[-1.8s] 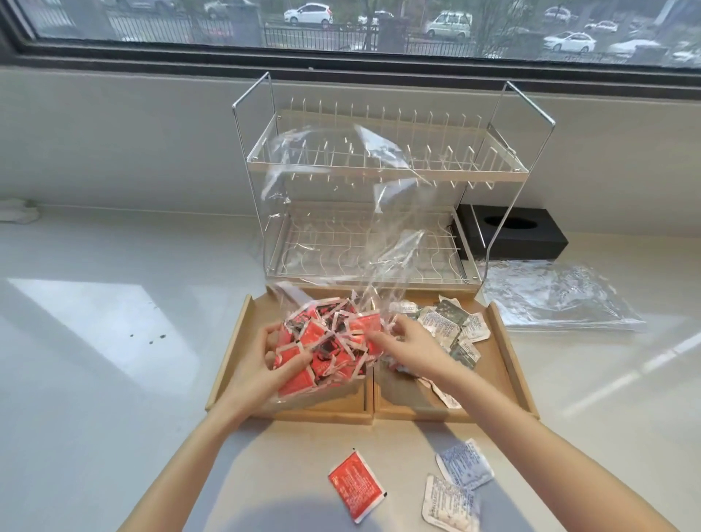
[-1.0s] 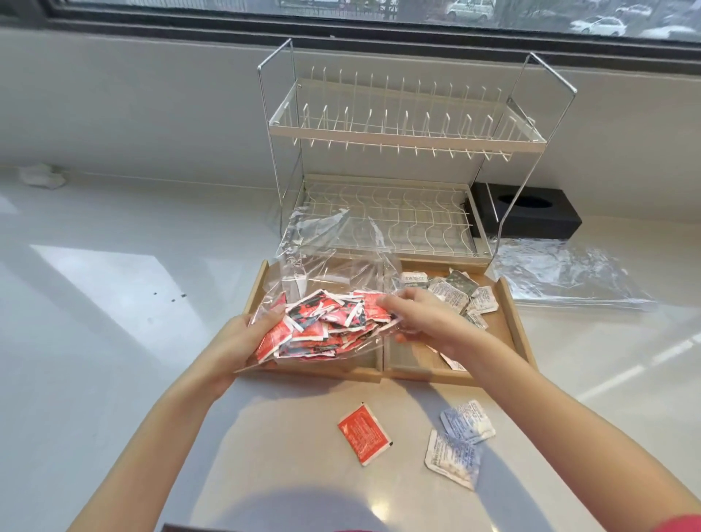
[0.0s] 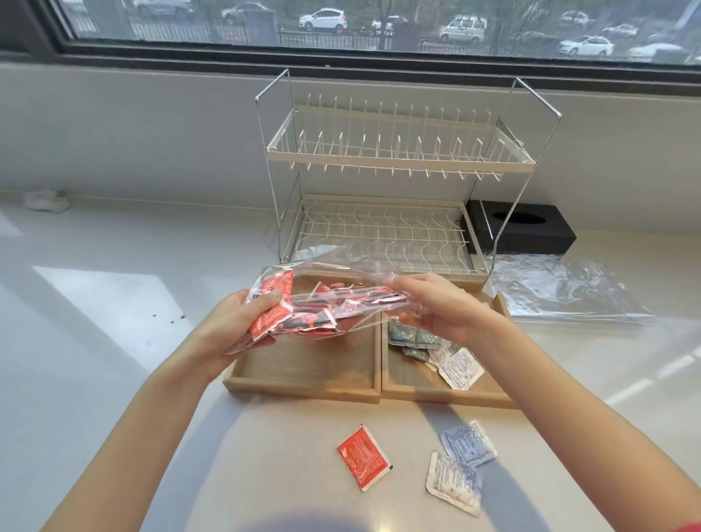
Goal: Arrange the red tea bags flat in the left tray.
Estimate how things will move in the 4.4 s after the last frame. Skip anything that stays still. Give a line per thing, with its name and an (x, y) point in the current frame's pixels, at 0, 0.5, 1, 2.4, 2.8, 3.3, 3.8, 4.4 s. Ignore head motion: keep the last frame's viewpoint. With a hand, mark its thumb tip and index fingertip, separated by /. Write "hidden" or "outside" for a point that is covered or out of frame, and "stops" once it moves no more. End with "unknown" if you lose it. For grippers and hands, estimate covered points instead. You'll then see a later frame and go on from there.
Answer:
clear plastic bag: (326, 298) (328, 277) (326, 271) (328, 187) (346, 178) (402, 211) (407, 336) (407, 343)
pile of red tea bags: (320, 307) (320, 295) (324, 306) (322, 322) stops
left hand: (280, 293)/(287, 301) (270, 267)/(286, 273) (257, 259)/(272, 268) (190, 118)/(201, 110) (208, 110)/(219, 99) (289, 223)/(298, 194) (325, 356)/(319, 360) (336, 357)/(345, 365)
right hand: (380, 286)/(373, 295) (390, 248)/(380, 261) (404, 239)/(399, 246) (453, 94)/(440, 90) (469, 95)/(460, 84) (525, 215)/(526, 182) (491, 360)/(486, 358) (478, 332)/(473, 329)

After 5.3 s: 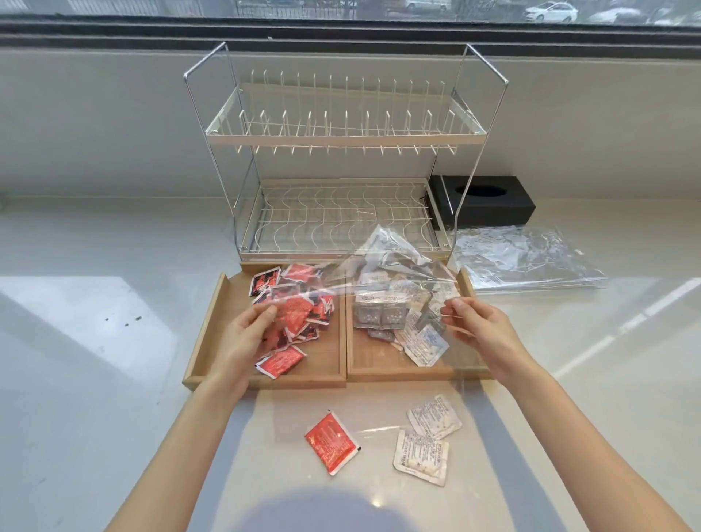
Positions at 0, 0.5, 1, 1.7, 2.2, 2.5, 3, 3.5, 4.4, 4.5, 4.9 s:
clear plastic bag: (361, 324) (367, 313) (415, 298) (610, 289) (558, 255) (533, 255) (518, 261) (511, 267) (525, 257) (531, 261) (531, 261)
left hand: (275, 308)/(284, 306) (274, 296)/(280, 273) (328, 257)/(338, 254) (495, 219)/(497, 227) (523, 226)/(493, 199) (495, 241)/(471, 208) (503, 239)/(482, 222) (508, 251)/(478, 238) (509, 247)/(486, 228) (515, 248)/(490, 228) (508, 284)/(481, 257)
right hand: (451, 300)/(441, 303) (460, 287)/(463, 267) (517, 272)/(510, 257) (697, 204)/outside (627, 219)/(619, 210) (582, 217)/(576, 205) (546, 239)/(541, 221) (542, 244)/(525, 230) (548, 235)/(539, 213) (551, 238)/(541, 215) (538, 284)/(525, 253)

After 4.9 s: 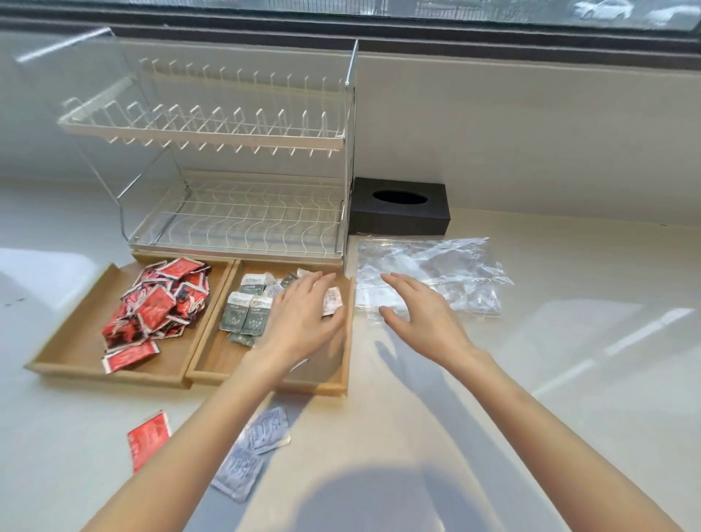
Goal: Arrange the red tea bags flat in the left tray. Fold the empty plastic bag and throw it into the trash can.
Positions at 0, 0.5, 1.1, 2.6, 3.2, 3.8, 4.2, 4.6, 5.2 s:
single red tea bag: (149, 440) (149, 440) (149, 440) (149, 440) (153, 441) (144, 365) (160, 355) (167, 352) (167, 352)
white tea sachet: (266, 430) (266, 430) (264, 429) (288, 350) stops
white tea sachet: (237, 472) (237, 472) (238, 468) (239, 356) (250, 356) stops
left hand: (344, 301)/(334, 269) (252, 420)/(248, 377) (236, 455)/(240, 430) (176, 373)/(188, 360) (145, 436)/(149, 417) (124, 362)/(117, 361) (136, 357)/(146, 339) (144, 346)/(151, 315) (272, 333)/(270, 284)
right hand: (381, 303)/(381, 269) (271, 406)/(268, 388) (260, 431)/(265, 406) (214, 369)/(213, 356) (147, 442)/(176, 415) (144, 364)/(151, 347) (166, 346)/(169, 323) (171, 347)/(175, 314) (311, 333)/(315, 290)

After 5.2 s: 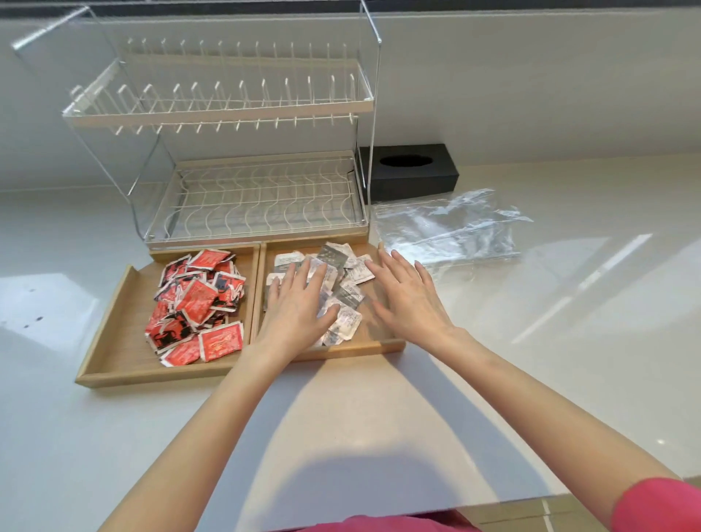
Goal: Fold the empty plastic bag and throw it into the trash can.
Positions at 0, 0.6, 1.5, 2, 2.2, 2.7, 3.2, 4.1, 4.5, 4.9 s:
clear plastic bag: (447, 228) (447, 228) (452, 226) (472, 236) (473, 254) (477, 282) (486, 289) (344, 463) outside outside
second clear plastic bag, flat: (447, 233) (447, 233) (452, 230) (472, 239) (473, 257) (478, 284) (486, 291) (343, 468) outside outside
left hand: (337, 299)/(322, 255) (436, 279)/(429, 238) (427, 267)/(427, 256) (471, 274)/(449, 276) (477, 263)/(469, 276) (457, 291)/(461, 279) (456, 285)/(461, 281) (283, 485)/(283, 477) outside outside
right hand: (372, 293)/(366, 253) (485, 282)/(475, 239) (507, 288)/(492, 271) (496, 273)/(488, 266) (486, 321)/(479, 302) (514, 278)/(518, 251) (519, 283)/(517, 274) (390, 434)/(390, 428) outside outside

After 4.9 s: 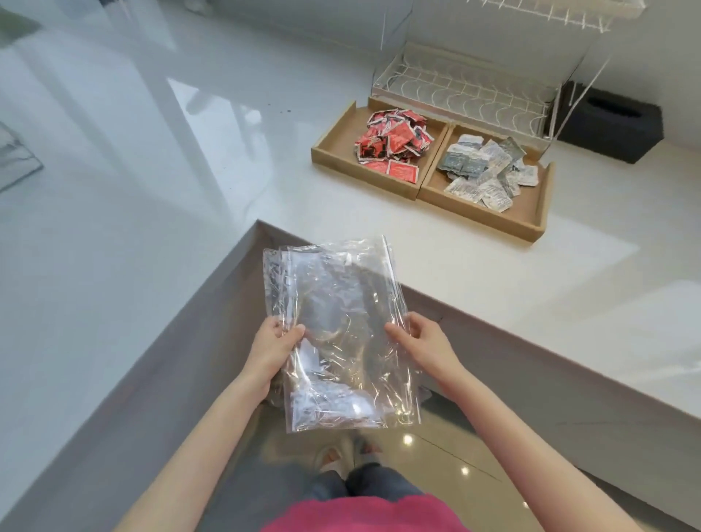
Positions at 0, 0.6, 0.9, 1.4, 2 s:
clear plastic bag: (343, 335) (315, 369) (309, 374) (310, 380) (307, 368)
second clear plastic bag, flat: (340, 335) (312, 370) (306, 375) (308, 381) (306, 369)
left hand: (302, 327)/(291, 323) (278, 372)/(267, 363) (277, 375)/(265, 370) (286, 385)/(282, 384) (296, 381)/(275, 375)
right hand: (385, 324)/(390, 333) (347, 358)/(360, 365) (334, 358)/(342, 358) (327, 363)/(336, 354) (329, 359)/(336, 351)

